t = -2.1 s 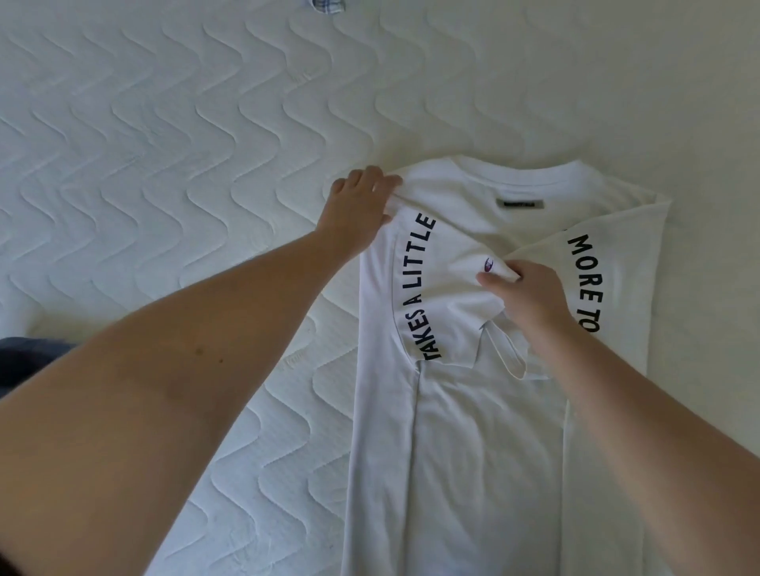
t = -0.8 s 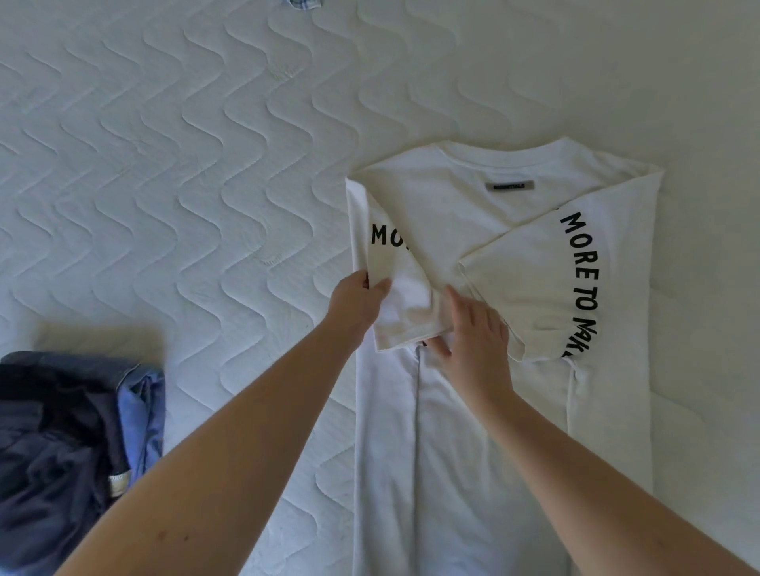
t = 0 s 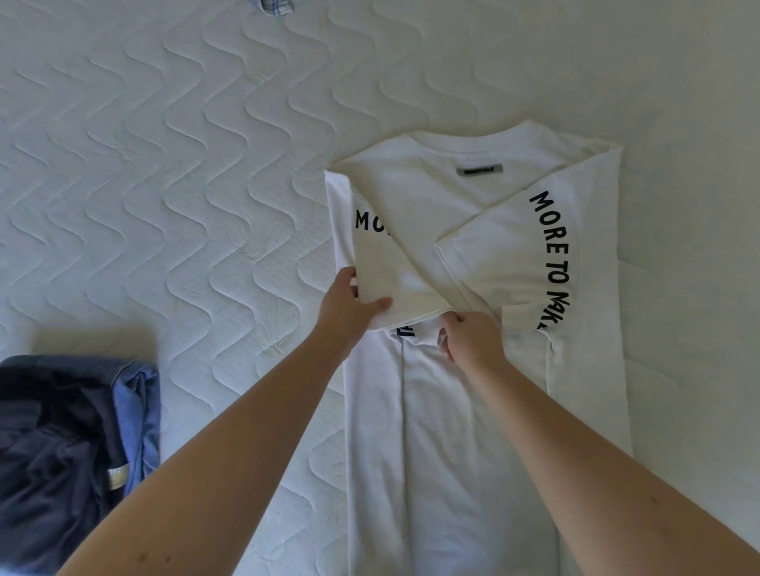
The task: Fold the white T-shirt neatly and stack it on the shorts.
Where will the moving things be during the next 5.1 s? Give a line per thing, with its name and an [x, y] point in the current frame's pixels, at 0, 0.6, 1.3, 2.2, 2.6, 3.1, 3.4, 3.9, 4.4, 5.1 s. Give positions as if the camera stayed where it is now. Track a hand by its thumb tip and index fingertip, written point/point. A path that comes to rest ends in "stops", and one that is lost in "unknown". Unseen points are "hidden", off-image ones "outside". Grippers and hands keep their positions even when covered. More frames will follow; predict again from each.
white T-shirt with black lettering: [481, 354] [481, 365] [483, 353] [473, 334] [472, 335] [471, 337] [471, 343] [477, 371] [481, 369] [479, 383]
left hand: [391, 297]/[370, 273] [393, 289]/[382, 270] [508, 256]/[505, 249] [566, 316]/[587, 305] [534, 321]/[526, 281] [530, 327]/[522, 282] [532, 325]/[525, 280] [531, 326]/[525, 281] [495, 516]/[485, 461] [369, 565]/[358, 572]
right hand: [447, 318]/[440, 340] [456, 320]/[463, 326] [566, 258]/[558, 244] [577, 183]/[571, 183] [562, 238]/[576, 235] [531, 252]/[543, 211] [534, 240]/[550, 200] [546, 408]/[559, 371] [534, 536]/[564, 492] outside

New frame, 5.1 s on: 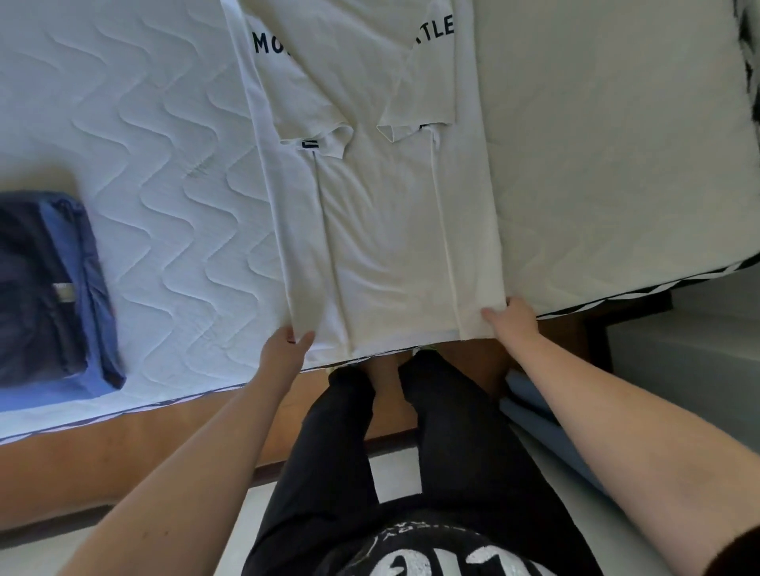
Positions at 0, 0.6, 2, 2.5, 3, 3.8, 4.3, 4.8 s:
white T-shirt with black lettering: [380, 172] [381, 185] [411, 307] [393, 241] [377, 194] stops
left hand: [312, 331]/[305, 341] [324, 379]/[324, 353] [304, 428]/[316, 423] [257, 305]/[278, 296] [259, 175]/[281, 165] [279, 118]/[280, 120] [278, 116]/[273, 117] [289, 130]/[274, 116]
right hand: [482, 310]/[493, 309] [502, 358]/[484, 318] [558, 389]/[540, 373] [551, 257]/[525, 261] [503, 139]/[480, 140] [453, 103]/[452, 101] [449, 98]/[453, 100] [443, 119]/[455, 95]

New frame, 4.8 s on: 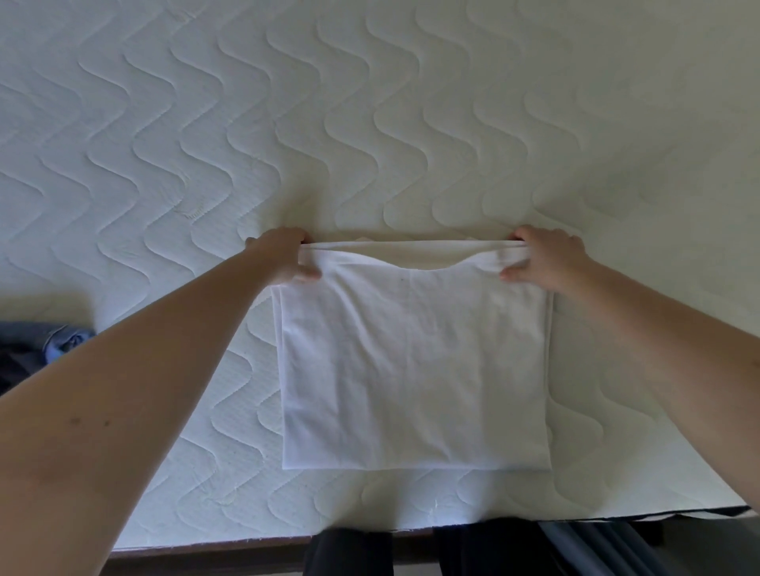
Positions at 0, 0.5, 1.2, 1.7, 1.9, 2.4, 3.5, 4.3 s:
white T-shirt with black lettering: [413, 359] [414, 363] [425, 155] [410, 256] [412, 261] stops
left hand: [320, 271]/[306, 249] [305, 281]/[303, 276] [109, 192]/[144, 145] [284, 366]/[306, 337] [324, 376]/[317, 341] [305, 330]/[296, 341] [294, 335]/[289, 335] [320, 346]/[313, 344]
right hand: [497, 276]/[514, 244] [518, 279]/[525, 263] [740, 156]/[736, 122] [548, 349]/[531, 324] [529, 356]/[537, 335] [485, 345]/[483, 365] [546, 320]/[539, 330] [531, 332]/[536, 340]

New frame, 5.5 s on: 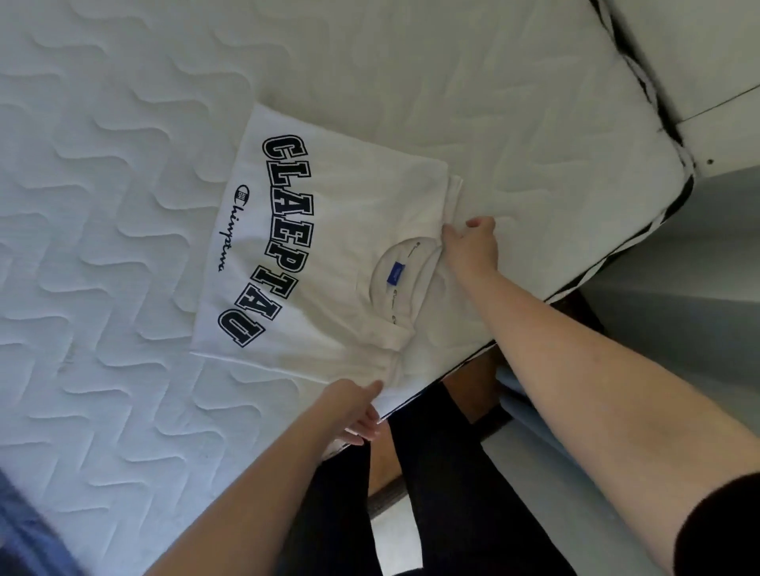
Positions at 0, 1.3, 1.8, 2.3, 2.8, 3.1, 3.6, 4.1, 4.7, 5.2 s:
white T-shirt with black lettering: [327, 255] [334, 266] [334, 264] [332, 266] [346, 274] [357, 302] [196, 444] hidden outside outside
left hand: [380, 380]/[376, 420] [394, 219]/[401, 201] [425, 174]/[424, 146] [407, 191]/[407, 165] [388, 197]/[382, 190] [335, 236]/[334, 239] outside unknown
right hand: [446, 225]/[465, 225] [377, 371]/[376, 371] [364, 369]/[368, 363] [340, 376]/[349, 366] [416, 347]/[407, 343] [452, 321]/[430, 312] [444, 383]/[400, 347] unknown

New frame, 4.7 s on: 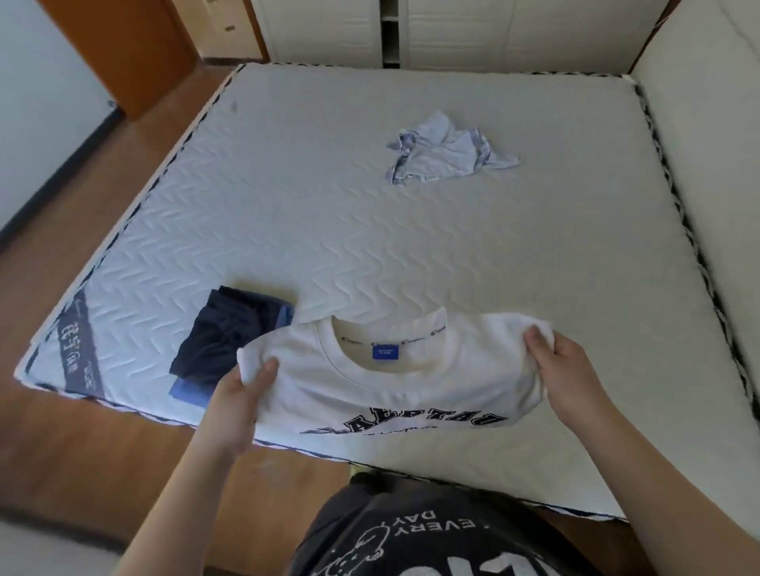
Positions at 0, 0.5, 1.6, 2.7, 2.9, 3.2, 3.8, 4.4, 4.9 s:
white T-shirt with black lettering: [398, 380] [272, 457] outside outside outside outside outside outside outside
left hand: [276, 356]/[286, 355] [120, 501]/[153, 489] outside outside outside outside outside outside outside
right hand: [528, 327]/[513, 339] [364, 348]/[358, 358] outside outside outside outside outside outside outside

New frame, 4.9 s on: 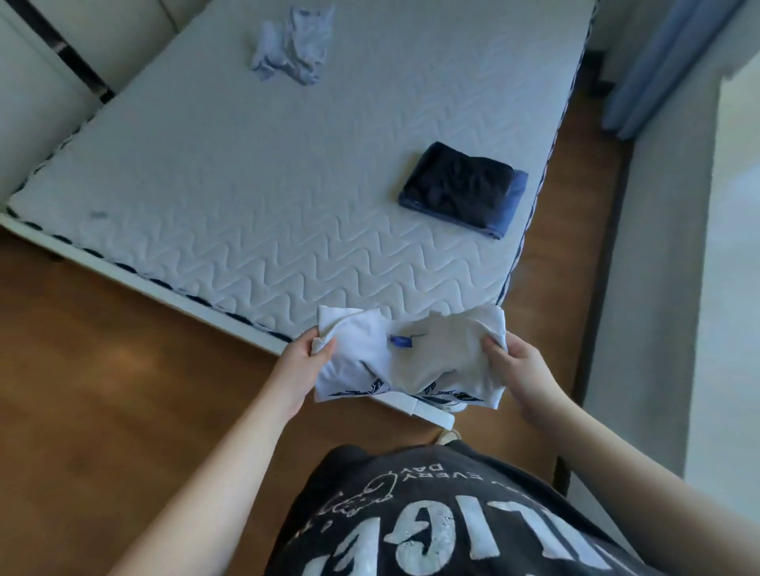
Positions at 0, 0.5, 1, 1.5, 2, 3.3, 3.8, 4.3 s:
white T-shirt with black lettering: [410, 359] [397, 340] [385, 338] [403, 320] [412, 312] [422, 292] stops
left hand: [336, 337]/[343, 327] [347, 302]/[357, 295] [342, 307]/[348, 304] [356, 285]/[361, 282] [374, 264]/[378, 260] [391, 224]/[387, 224] [380, 266]/[376, 263] [364, 299]/[358, 297]
right hand: [485, 337]/[473, 344] [458, 352]/[453, 370] [441, 356]/[435, 371] [470, 323]/[465, 331] [482, 301]/[478, 300] [499, 262]/[500, 261] [473, 299]/[483, 307] [460, 333]/[467, 347]

